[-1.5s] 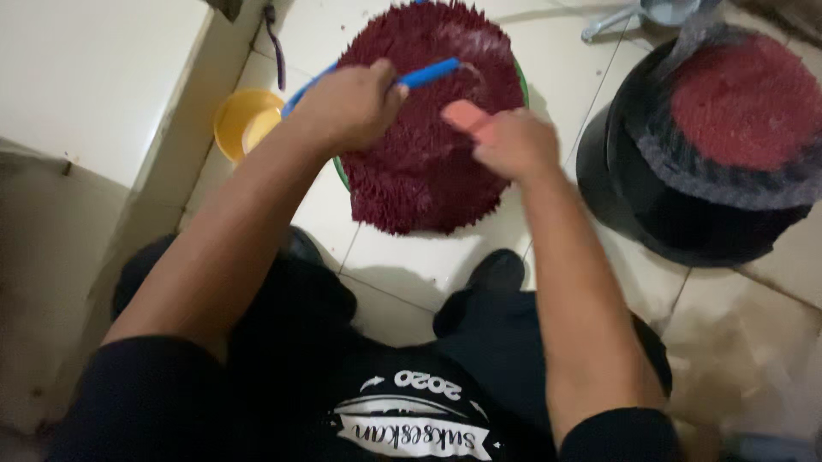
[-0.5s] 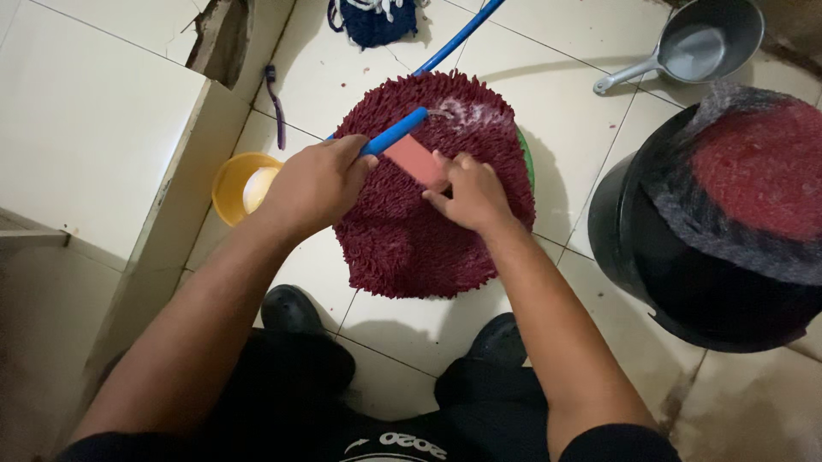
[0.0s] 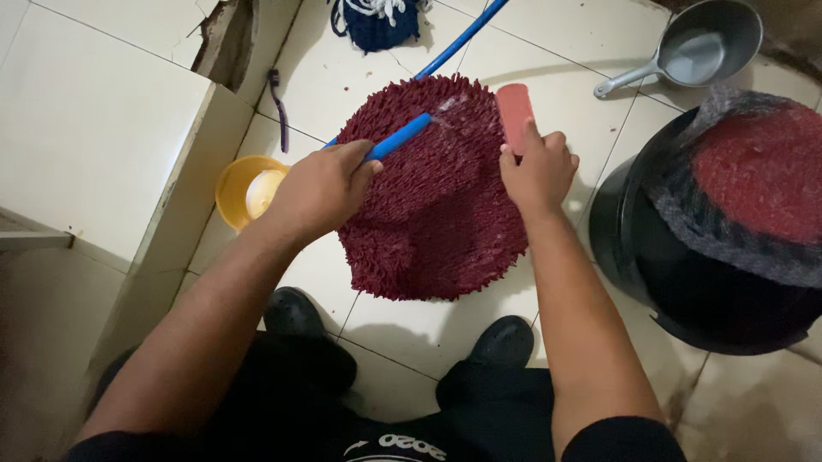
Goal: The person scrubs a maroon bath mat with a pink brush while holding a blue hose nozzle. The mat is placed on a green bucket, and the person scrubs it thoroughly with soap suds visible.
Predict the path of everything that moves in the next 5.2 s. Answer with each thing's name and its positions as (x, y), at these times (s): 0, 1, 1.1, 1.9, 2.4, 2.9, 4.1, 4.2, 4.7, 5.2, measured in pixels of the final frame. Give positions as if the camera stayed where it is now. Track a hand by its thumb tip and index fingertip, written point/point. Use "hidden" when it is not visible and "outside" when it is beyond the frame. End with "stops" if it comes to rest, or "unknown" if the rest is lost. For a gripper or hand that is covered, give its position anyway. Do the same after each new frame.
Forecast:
pink scrub brush: (518, 118) (420, 153) (409, 157) (412, 151) (427, 137) (394, 165) (505, 109) (503, 110) (465, 120) (418, 165)
blue water hose: (388, 144) (397, 146) (398, 146) (388, 135) (391, 127) (387, 127) (386, 137) (386, 137) (388, 142) (399, 147)
left hand: (379, 163)/(368, 160) (388, 167)/(378, 156) (390, 167)/(382, 151) (379, 159)/(370, 149) (384, 150)/(371, 146) (373, 151)/(365, 139) (375, 162)/(366, 156) (376, 162)/(363, 159) (380, 166)/(370, 155) (388, 171)/(378, 163)
right hand: (503, 151)/(525, 118) (421, 181)/(435, 155) (417, 188)/(421, 154) (411, 179)/(427, 162) (430, 170)/(442, 146) (405, 195)/(407, 160) (491, 139)/(515, 110) (489, 138)/(514, 110) (462, 151)/(488, 154) (419, 196)/(422, 160)

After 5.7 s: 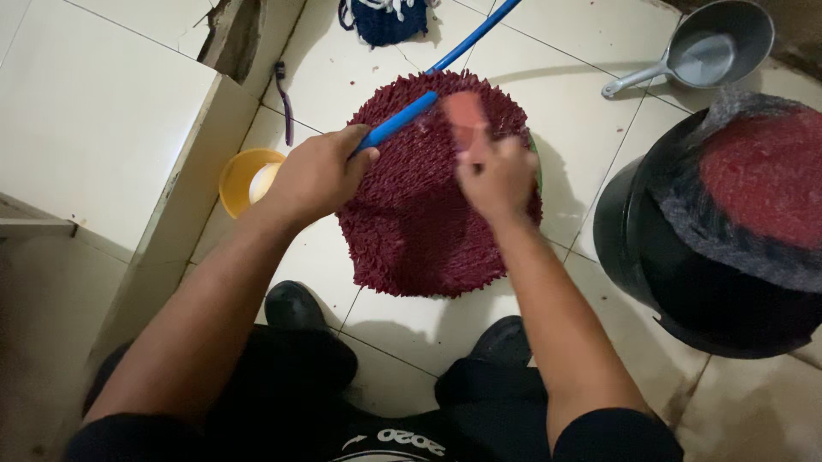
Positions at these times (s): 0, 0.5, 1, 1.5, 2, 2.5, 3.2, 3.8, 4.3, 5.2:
pink scrub brush: (469, 124) (483, 107) (402, 128) (398, 130) (478, 104) (511, 140) (494, 144) (471, 134) (425, 144) (523, 157)
blue water hose: (387, 128) (385, 128) (381, 129) (377, 126) (379, 134) (383, 181) (387, 187) (365, 181) (382, 174) (425, 175)
left hand: (375, 152)/(366, 142) (372, 153)/(364, 150) (372, 153)/(360, 151) (370, 150)/(360, 139) (370, 160)/(359, 160) (372, 204)/(372, 189) (379, 209)/(371, 205) (353, 202)/(360, 180) (372, 195)/(375, 173) (415, 196)/(412, 175)
right hand: (465, 159)/(476, 140) (474, 144)/(489, 113) (399, 147)/(417, 133) (401, 153)/(420, 146) (471, 136)/(485, 107) (501, 174)/(520, 135) (487, 174)/(510, 137) (470, 163)/(491, 128) (439, 178)/(453, 152) (514, 185)/(542, 165)

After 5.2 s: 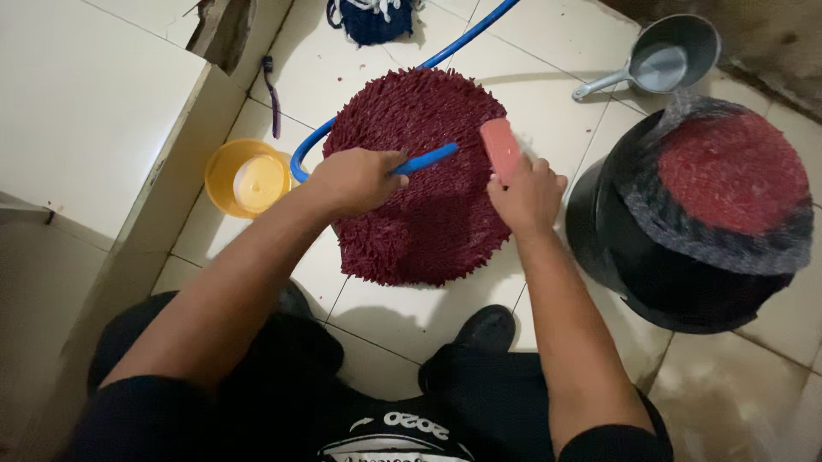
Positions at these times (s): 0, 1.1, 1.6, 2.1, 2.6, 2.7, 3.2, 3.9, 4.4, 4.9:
pink scrub brush: (503, 151) (416, 207) (397, 219) (500, 189) (420, 196) (471, 189) (370, 226) (380, 215) (462, 178) (472, 179)
blue water hose: (415, 163) (392, 198) (384, 196) (372, 188) (371, 183) (372, 177) (376, 177) (370, 181) (368, 174) (368, 172)
left hand: (405, 183)/(402, 164) (371, 214)/(370, 207) (358, 214)/(371, 199) (348, 203)/(362, 178) (349, 197)/(365, 176) (345, 192)/(360, 172) (352, 192)/(365, 168) (342, 193)/(364, 172) (341, 188)/(356, 164) (341, 188)/(355, 161)
right hand: (495, 178)/(521, 159) (423, 241)/(442, 226) (401, 247)/(417, 224) (484, 212)/(509, 202) (421, 234)/(442, 226) (459, 218)/(480, 209) (380, 254)/(394, 223) (391, 242)/(411, 217) (456, 207)/(475, 191) (466, 207)/(480, 200)

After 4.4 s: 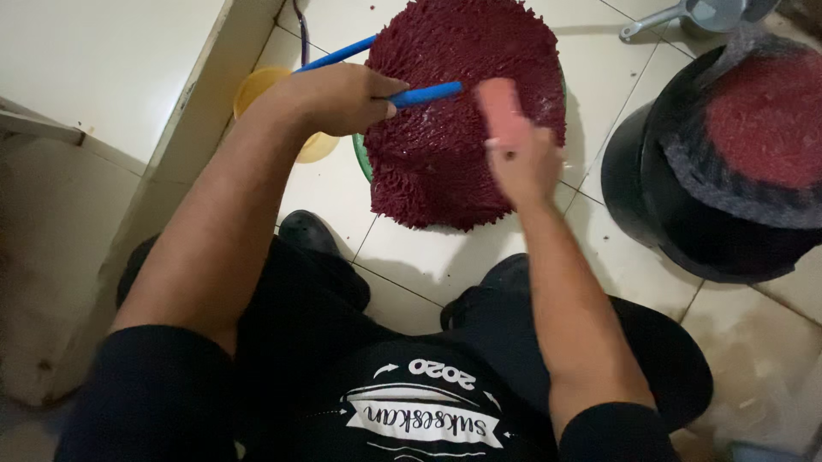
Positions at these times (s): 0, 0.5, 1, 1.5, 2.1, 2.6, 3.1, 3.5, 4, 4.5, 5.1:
pink scrub brush: (503, 113) (514, 115) (406, 151) (540, 114) (533, 117) (407, 152) (502, 105) (475, 115) (416, 140) (506, 97) (535, 93)
blue water hose: (414, 98) (415, 93) (425, 86) (421, 86) (425, 92) (427, 95) stops
left hand: (386, 109)/(400, 87) (387, 107)/(401, 82) (395, 105)/(404, 77) (391, 104)/(404, 77) (393, 109)/(407, 81) (398, 111)/(410, 84) (397, 114)/(409, 86) (401, 112)/(413, 85) (406, 111)/(421, 84) (403, 110)/(416, 82) (400, 112)/(413, 87)
right hand: (496, 144)/(516, 129) (506, 145)/(520, 139) (413, 183)/(430, 153) (521, 139)/(549, 131) (520, 147)/(536, 143) (413, 180)/(428, 143) (495, 134)/(507, 127) (476, 150)/(486, 150) (422, 162)/(446, 140) (498, 125)/(517, 115) (517, 120)/(548, 104)

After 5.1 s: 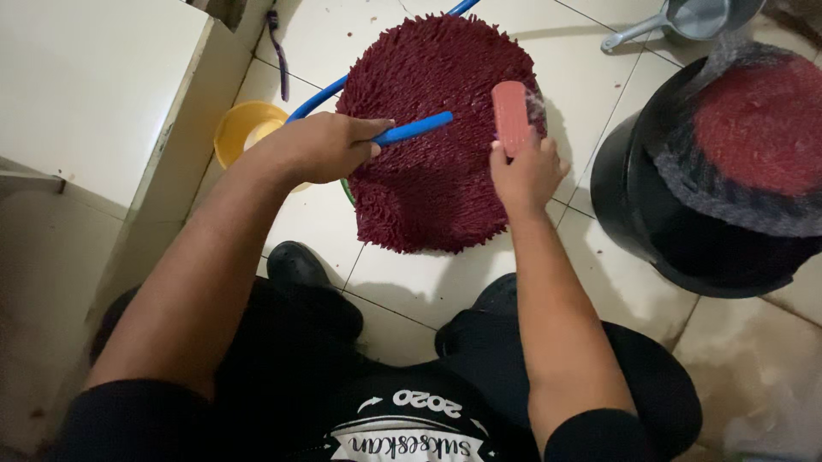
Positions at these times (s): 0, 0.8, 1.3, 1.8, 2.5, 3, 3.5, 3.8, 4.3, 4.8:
pink scrub brush: (512, 117) (530, 115) (529, 124) (403, 169) (435, 151) (549, 144) (425, 160) (476, 128) (455, 92) (372, 137)
blue water hose: (403, 131) (405, 133) (409, 133) (412, 130) (414, 133) (411, 130) (395, 119) (346, 104) (339, 88) (360, 85)
left hand: (371, 151)/(385, 122) (375, 153)/(389, 122) (380, 154)/(394, 122) (380, 148)/(393, 120) (386, 152)/(399, 120) (383, 147)/(394, 121) (366, 138)/(376, 105) (319, 130)/(329, 94) (313, 112)/(320, 81) (321, 115)/(340, 77)
right hand: (496, 144)/(526, 127) (514, 143)/(537, 135) (518, 146)/(544, 137) (403, 190)/(421, 157) (435, 180)/(454, 168) (533, 165)/(565, 160) (438, 198)/(454, 187) (468, 159)/(490, 139) (460, 124)/(481, 107) (382, 154)/(399, 126)

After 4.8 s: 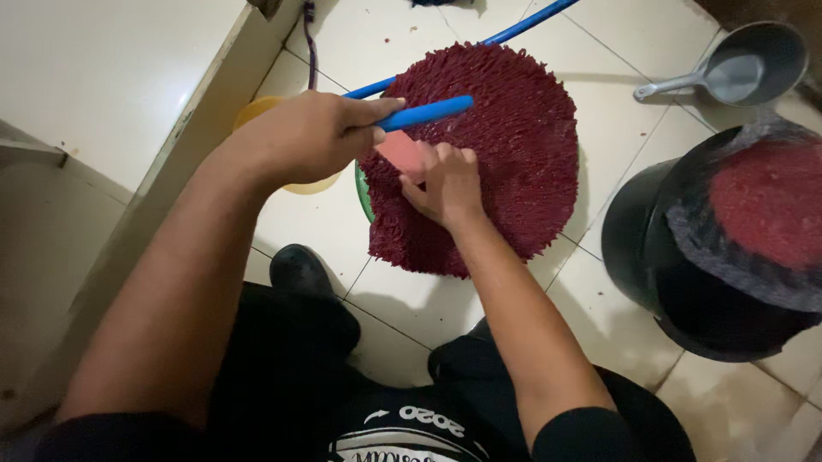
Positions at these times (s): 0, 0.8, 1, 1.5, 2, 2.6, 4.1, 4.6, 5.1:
pink scrub brush: (403, 155) (409, 160) (513, 127) (422, 199) (552, 194) (533, 187) (565, 184) (426, 215) (496, 184)
blue water hose: (414, 115) (419, 123) (415, 126) (438, 170) (429, 176) (428, 183) (422, 189) (422, 190) (385, 160)
left hand: (369, 142)/(393, 103) (377, 144)/(401, 108) (383, 147)/(403, 110) (403, 185)/(428, 155) (401, 195)/(420, 163) (400, 200)/(416, 170) (389, 201)/(407, 179) (392, 203)/(415, 179) (356, 168)/(371, 149)
right hand: (410, 175)/(432, 148) (414, 181)/(431, 170) (503, 156)/(525, 153) (414, 223)/(439, 205) (534, 220)/(563, 218) (518, 215)/(550, 211) (544, 207)/(578, 207) (432, 250)/(457, 235) (485, 217)/(510, 202)

